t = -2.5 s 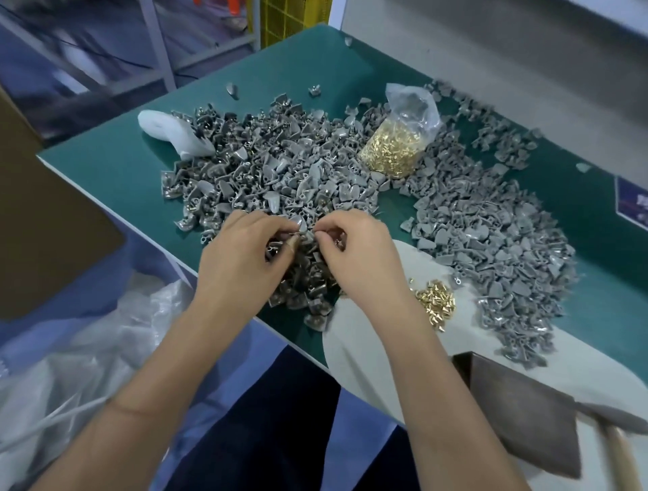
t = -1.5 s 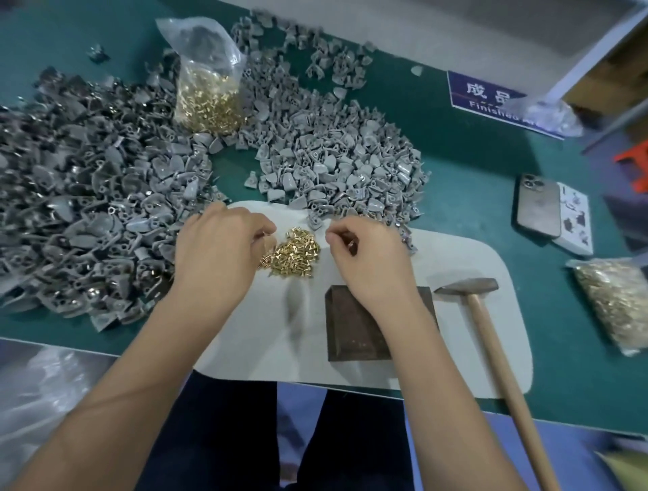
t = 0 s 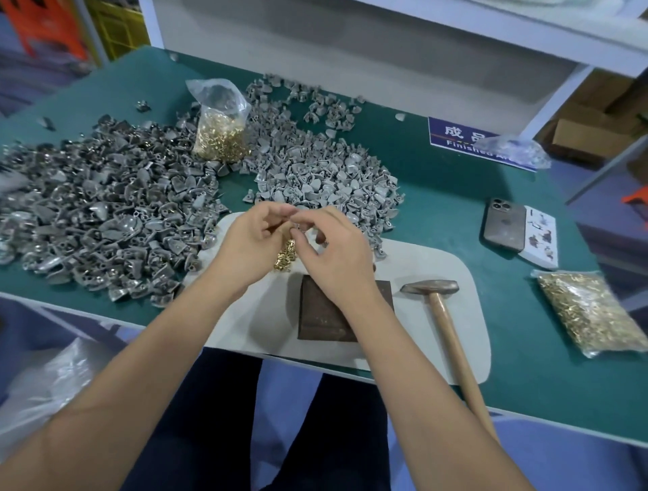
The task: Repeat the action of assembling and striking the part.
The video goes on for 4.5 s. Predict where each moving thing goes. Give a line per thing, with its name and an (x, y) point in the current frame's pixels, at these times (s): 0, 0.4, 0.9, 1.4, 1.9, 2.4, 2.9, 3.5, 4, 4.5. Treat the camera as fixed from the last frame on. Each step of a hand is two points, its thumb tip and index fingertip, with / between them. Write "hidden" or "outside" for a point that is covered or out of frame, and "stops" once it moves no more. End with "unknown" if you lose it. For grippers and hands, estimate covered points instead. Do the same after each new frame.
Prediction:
small grey metal part: hidden hidden hidden (297, 220) (337, 299) (344, 308) stops
left hand: (283, 229)/(294, 216) (297, 222)/(293, 214) (301, 220)/(298, 205) (300, 224)/(298, 213) (345, 309)/(339, 295) (331, 307)/(337, 303) (332, 307)/(336, 304) (338, 307)/(337, 302) (335, 309)/(331, 306) (339, 307)/(339, 302)
right hand: (298, 229)/(296, 218) (310, 224)/(307, 219) (346, 214)/(342, 237) (357, 209)/(345, 225) (379, 250)/(382, 280) (361, 304)/(353, 302) (354, 306)/(347, 308) (349, 304)/(343, 310) (352, 300)/(346, 303) (355, 304)/(352, 303)

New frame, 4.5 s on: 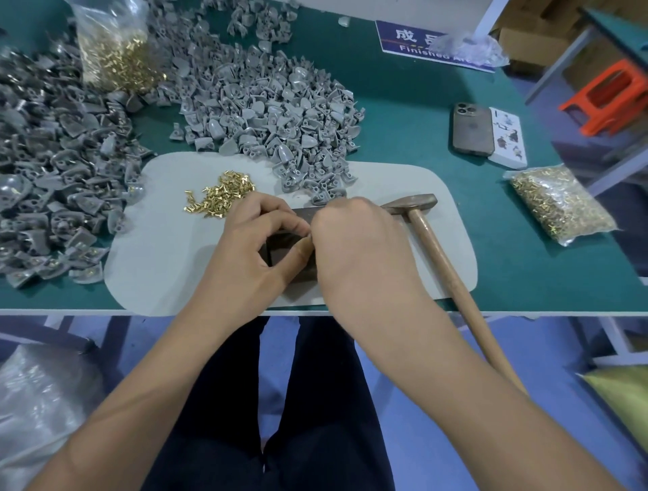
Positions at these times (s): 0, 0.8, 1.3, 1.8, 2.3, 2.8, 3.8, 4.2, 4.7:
wooden-handled hammer: (456, 285) (411, 209) (445, 204) (372, 223) (356, 213) (379, 206) (354, 223) (355, 222) (389, 189)
right hand: (331, 231)/(327, 231) (413, 213)/(431, 212) (452, 205)/(449, 212) (381, 237)/(376, 246) (372, 219)/(357, 220) (387, 218)/(372, 200) (365, 233)/(349, 213) (366, 234)/(350, 213) (391, 210)/(378, 188)

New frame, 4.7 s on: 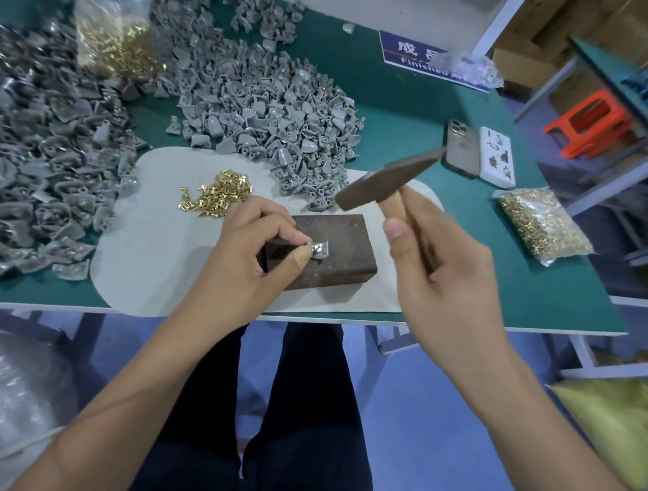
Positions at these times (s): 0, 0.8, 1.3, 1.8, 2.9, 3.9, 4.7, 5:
wooden-handled hammer: (394, 207) (451, 306) stops
small grey metal part: (319, 250) (317, 240) (104, 183) (8, 167) hidden hidden hidden hidden
small brass rivet: hidden hidden hidden hidden (189, 192) (336, 175) hidden hidden
left hand: (308, 249)/(305, 247) (301, 240)/(303, 236) (99, 193)/(99, 182) outside (198, 195)/(189, 174) (335, 159)/(322, 176) (347, 202)/(343, 191) (355, 194)/(355, 183)
right hand: (392, 226)/(380, 203) (353, 215)/(344, 205) (125, 185)/(111, 181) (29, 162)/(25, 163) (272, 166)/(266, 172) (337, 182)/(334, 167) (381, 206)/(380, 204) (378, 206)/(376, 205)

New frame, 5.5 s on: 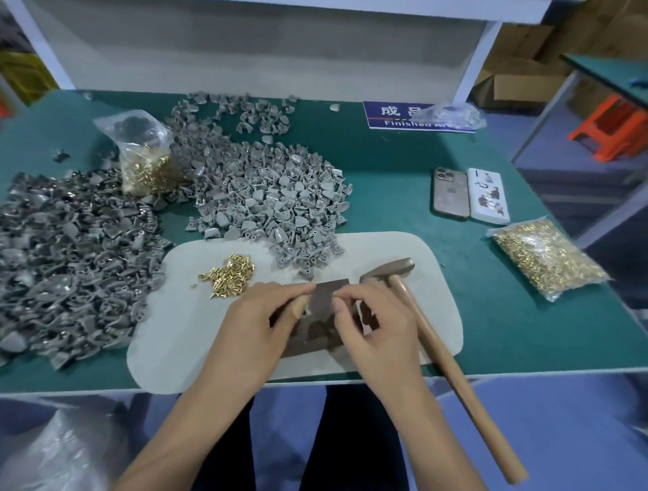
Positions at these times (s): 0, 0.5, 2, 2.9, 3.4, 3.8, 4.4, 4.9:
wooden-handled hammer: (448, 362) (448, 362) (448, 362) (448, 362) (406, 277) (329, 296) (323, 295) (322, 299)
small grey metal part: (305, 309) (296, 312) (288, 313) (297, 316) stops
left hand: (305, 299)/(316, 286) (291, 291)/(299, 286) (285, 321)/(290, 317) (290, 316)/(292, 309) stops
right hand: (340, 300)/(337, 300) (337, 311)/(333, 310) (298, 314)/(303, 323) (319, 289)/(315, 279) (411, 276)/(415, 298) (335, 298)/(333, 286) (332, 300)/(332, 280) (333, 308)/(334, 284)

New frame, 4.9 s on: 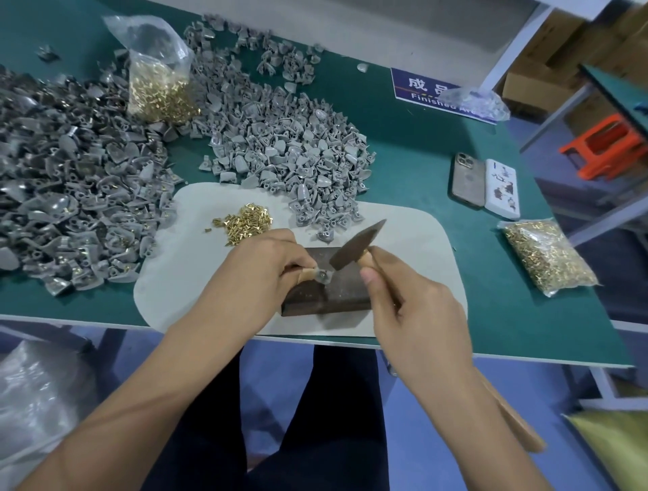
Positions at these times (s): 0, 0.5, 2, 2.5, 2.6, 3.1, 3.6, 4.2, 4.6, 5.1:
wooden-handled hammer: (367, 260) (359, 263) (466, 335) (446, 320) stops
small grey metal part: (323, 275) (318, 273) (323, 276) (238, 242) (195, 234) (65, 219) hidden hidden hidden hidden
left hand: (316, 271)/(318, 266) (313, 269)/(315, 268) (318, 272)/(318, 271) (232, 253)/(236, 245) (190, 244)/(193, 238) (64, 231)/(59, 207) (211, 238)/(203, 213) (220, 227)/(221, 227) (247, 239)/(248, 227) (239, 239)/(243, 222)
right hand: (371, 271)/(369, 248) (364, 269)/(360, 249) (420, 273)/(413, 246) (246, 241)/(243, 240) (208, 234)/(204, 236) (82, 215)/(80, 217) (252, 200)/(250, 205) (271, 212)/(270, 224) stops

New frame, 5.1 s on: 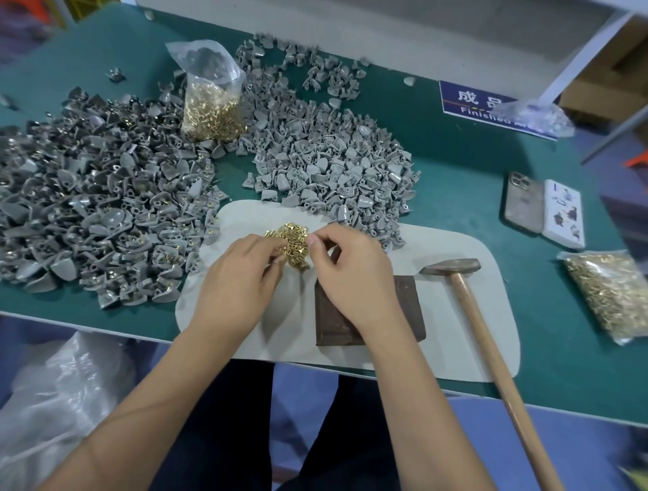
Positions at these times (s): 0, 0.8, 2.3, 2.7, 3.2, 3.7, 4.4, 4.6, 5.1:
small grey metal part: hidden hidden hidden hidden (349, 213) (321, 260) (348, 279) (344, 275) (339, 261)
small brass rivet: hidden hidden (376, 202) (380, 220) hidden hidden hidden hidden hidden
left hand: (278, 260)/(282, 242) (277, 258)/(266, 235) (308, 260)/(299, 231) (342, 207)/(348, 185) (345, 212)/(350, 198) (344, 261)/(330, 255) (378, 277)/(349, 276) (371, 276)/(350, 272) (341, 265)/(350, 257)
right hand: (315, 235)/(310, 246) (309, 253)/(294, 235) (377, 207)/(380, 202) (381, 221)/(379, 225) (377, 223)/(376, 229) (376, 224)/(373, 232) (371, 228)/(368, 235) (368, 228)/(366, 235) (395, 230)/(393, 234)

